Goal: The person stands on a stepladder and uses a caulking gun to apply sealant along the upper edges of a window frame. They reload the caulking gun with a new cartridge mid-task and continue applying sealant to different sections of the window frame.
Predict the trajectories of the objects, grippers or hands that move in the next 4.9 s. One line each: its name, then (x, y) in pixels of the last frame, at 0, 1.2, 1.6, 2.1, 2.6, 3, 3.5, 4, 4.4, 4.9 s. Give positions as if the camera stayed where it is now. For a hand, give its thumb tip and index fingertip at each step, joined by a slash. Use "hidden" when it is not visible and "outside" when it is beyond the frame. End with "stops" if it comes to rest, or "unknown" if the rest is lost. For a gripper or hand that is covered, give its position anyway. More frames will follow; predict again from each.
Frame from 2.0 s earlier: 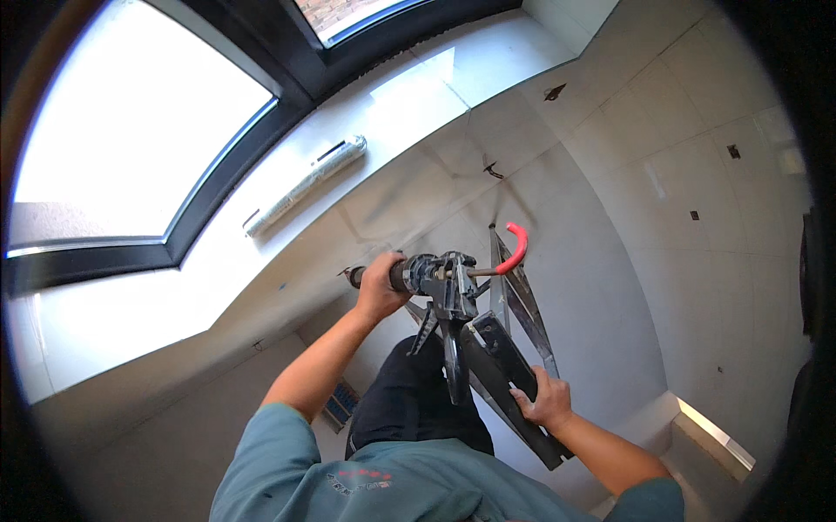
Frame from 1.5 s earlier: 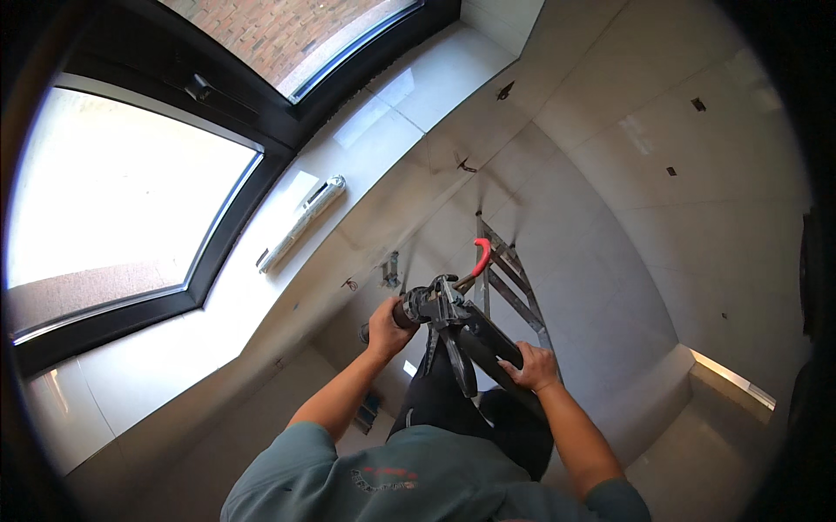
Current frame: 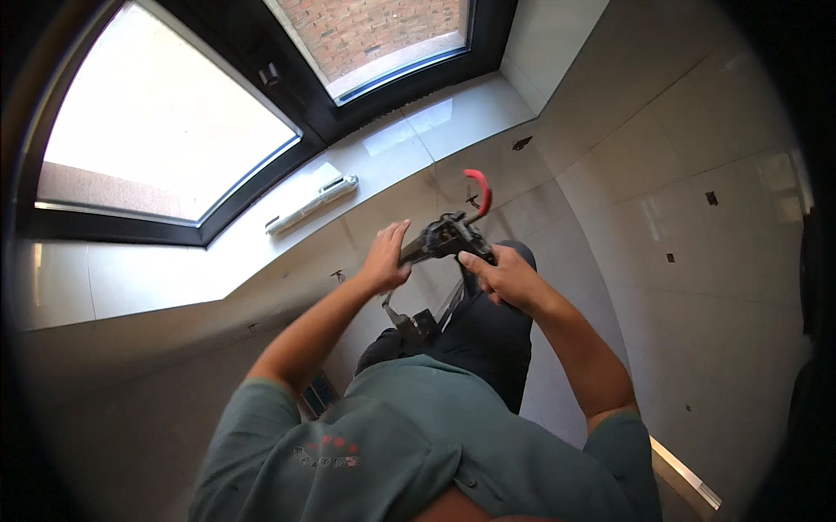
black caulking gun with red hook: (434, 241) (595, 344) (592, 337) (578, 323) (586, 326) (576, 331) (585, 321) (609, 304) (383, 317) (292, 317)
black screw cap with nozzle: hidden (552, 318) hidden hidden hidden hidden hidden (541, 255) (247, 264) (184, 281)
left hand: (412, 261)/(406, 221) (426, 122)/(391, 123) (420, 129)/(398, 121) (286, 232)/(262, 227) (266, 275)/(244, 281) (263, 275)/(241, 281) (275, 261)/(254, 268) (298, 275)/(299, 276) (272, 291)/(334, 278) (215, 384)/(229, 337)
right hand: (463, 257)/(474, 276) (610, 362)/(600, 373) (605, 365)/(595, 373) (597, 328)/(580, 345) (582, 331)/(577, 354) (586, 337)/(572, 355) (599, 333)/(589, 350) (628, 373)/(623, 386) (517, 421)/(529, 417) (454, 379)/(461, 340)

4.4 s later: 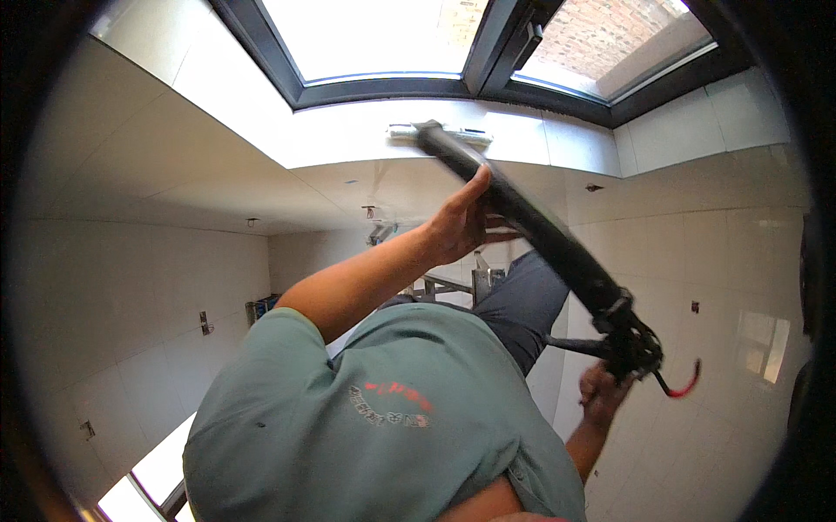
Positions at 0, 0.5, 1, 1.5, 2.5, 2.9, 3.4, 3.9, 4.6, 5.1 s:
black caulking gun with red hook: (555, 248) (480, 208) (412, 85) outside outside outside outside (325, 8) (346, 66) (348, 74)
black screw cap with nozzle: (428, 136) (339, 105) outside hidden hidden hidden hidden outside (227, 13) (234, 20)
left hand: (474, 174)/(516, 199) (459, 222)/(485, 185) (316, 11)/(369, 31) outside unknown
right hand: (603, 367)/(600, 371) (555, 325)/(556, 299) (518, 272)/(500, 208) (426, 114)/(405, 77) (389, 101)/(352, 79) (402, 97)/(355, 90) (433, 104)/(386, 120) (430, 141)/(404, 158) (433, 179)/(426, 194) (431, 184)/(406, 177)

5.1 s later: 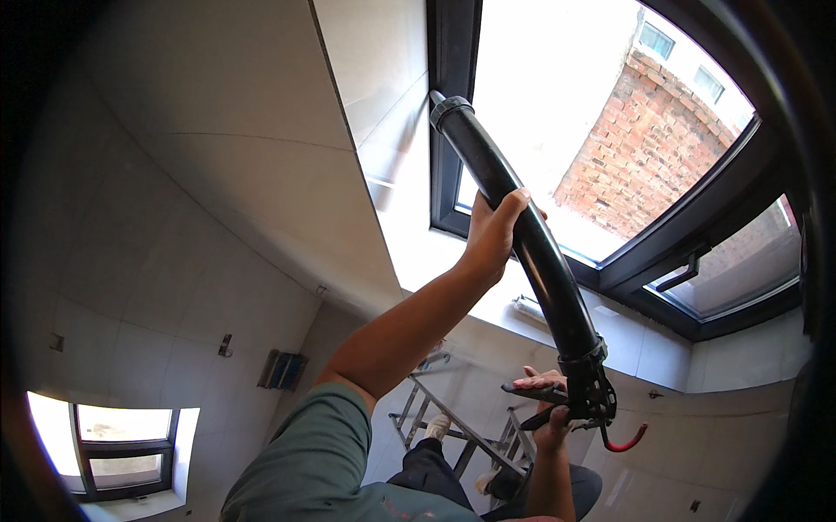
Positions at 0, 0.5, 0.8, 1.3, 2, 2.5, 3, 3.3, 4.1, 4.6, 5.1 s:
black caulking gun with red hook: (542, 261) (533, 287) (524, 304) (509, 320) (506, 330) (508, 320) (500, 312) (486, 305) (550, 318) (585, 324) (597, 327)
black screw cap with nozzle: (449, 110) (465, 151) (466, 180) (459, 213) (456, 231) (459, 232) (465, 232) (469, 232) (530, 256) (557, 267) (566, 271)
left hand: (525, 192)/(516, 190) (526, 230)/(512, 223) (516, 253)/(507, 250) (500, 271)/(499, 274) (491, 277)/(494, 284) (491, 264)/(494, 274) (486, 258)/(490, 270) (471, 247)/(478, 259) (536, 266)/(547, 283) (571, 279)/(576, 292) (580, 282)/(584, 294)
right hand: (566, 413)/(538, 386) (551, 406)/(532, 394) (537, 407)/(525, 398) (522, 403)/(514, 405) (513, 400)/(510, 404) (517, 390)/(521, 397) (521, 393)/(538, 373) (527, 388)/(542, 365) (588, 398)/(608, 393) (615, 403)/(637, 400) (621, 408)/(641, 394)

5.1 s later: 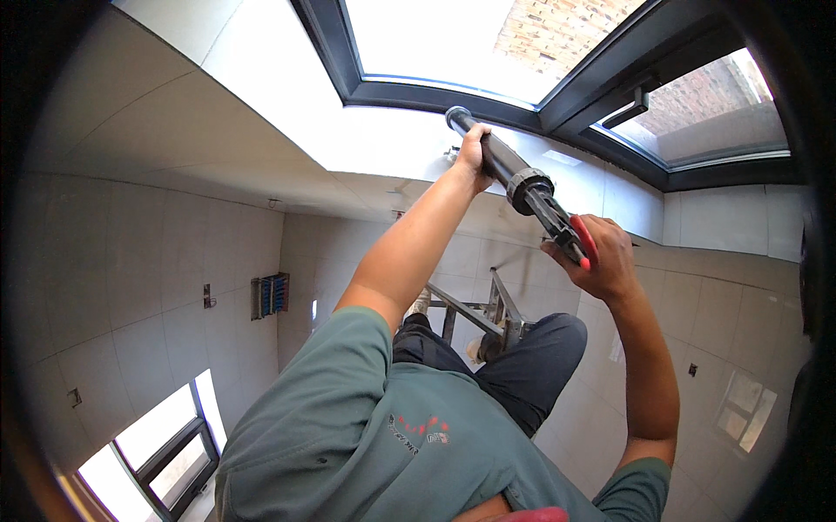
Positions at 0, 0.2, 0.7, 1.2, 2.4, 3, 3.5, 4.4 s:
black caulking gun with red hook: (509, 168) (525, 177) (573, 196) (608, 215) (645, 236) (655, 242) stops
black screw cap with nozzle: (457, 116) (472, 120) (517, 131) (551, 143) (600, 162) (617, 169) (624, 173) (628, 178)
left hand: (488, 126)/(502, 138) (503, 131)/(515, 144) (547, 148)/(558, 163) (584, 166)/(588, 177) (622, 187)/(626, 200) (640, 199)/(640, 208) (644, 202)/(643, 211) (649, 207)/(646, 215)
right hand: (545, 253)/(570, 238) (563, 259)/(589, 251) (606, 271)/(632, 270) (636, 281)/(663, 285) (666, 295)/(684, 295) (673, 299)/(691, 302) (672, 302)/(687, 294) (671, 294)/(685, 294)

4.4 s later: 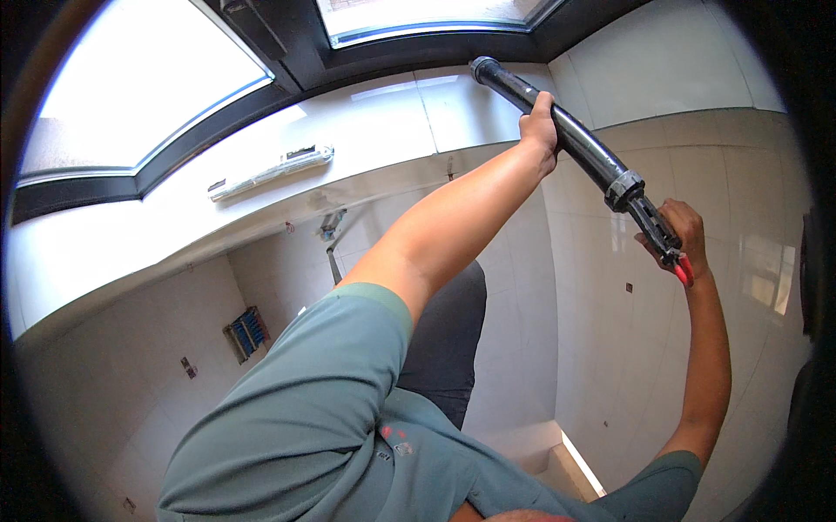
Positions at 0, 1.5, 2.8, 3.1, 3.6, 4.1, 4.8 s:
black caulking gun with red hook: (590, 157) (605, 161) (517, 109) (539, 155) (544, 322) (159, 337) (318, 417)
black screw cap with nozzle: (483, 69) (540, 72) (565, 70) (585, 107) (467, 144) (31, 272) (371, 443)
left hand: (549, 97)/(555, 111) (580, 103)/(585, 118) (529, 69)/(544, 96) (540, 102)/(552, 147) (528, 246)/(531, 265) (266, 386)/(243, 346) (328, 400)/(305, 383)
right hand: (636, 235)/(663, 226) (636, 238)/(661, 245) (505, 192)/(533, 169) (511, 273)/(538, 229) (547, 462)/(534, 420) (402, 413)/(397, 375) (336, 460)/(346, 404)

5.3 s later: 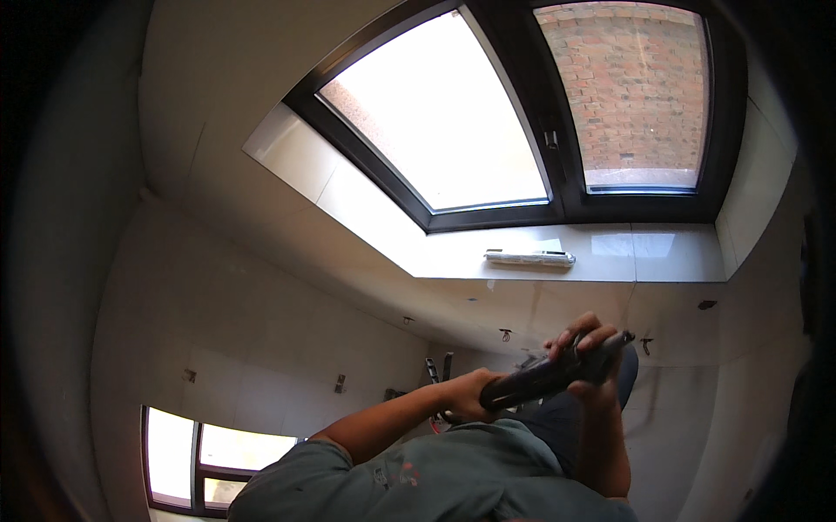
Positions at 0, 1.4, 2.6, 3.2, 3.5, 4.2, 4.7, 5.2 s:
black caulking gun with red hook: (522, 385) (485, 398) (443, 402) (465, 401) (458, 400) (452, 388) (473, 387) (480, 373)
black screw cap with nozzle: (598, 352) (557, 336) (487, 341) (524, 342) (521, 339) (514, 321) (550, 309) (523, 288)
left hand: (500, 417)/(515, 393) (468, 435)/(483, 416) (429, 451)/(447, 433) (447, 444)/(462, 425) (440, 442)/(456, 427) (428, 440)/(449, 427) (443, 434)/(452, 421) (468, 412)/(467, 406)
right hand: (569, 384)/(582, 333) (561, 357)/(548, 301) (497, 324)/(475, 322) (545, 310)/(512, 321) (542, 307)/(508, 319) (545, 293)/(499, 298) (576, 294)/(541, 282) (514, 262)/(509, 271)

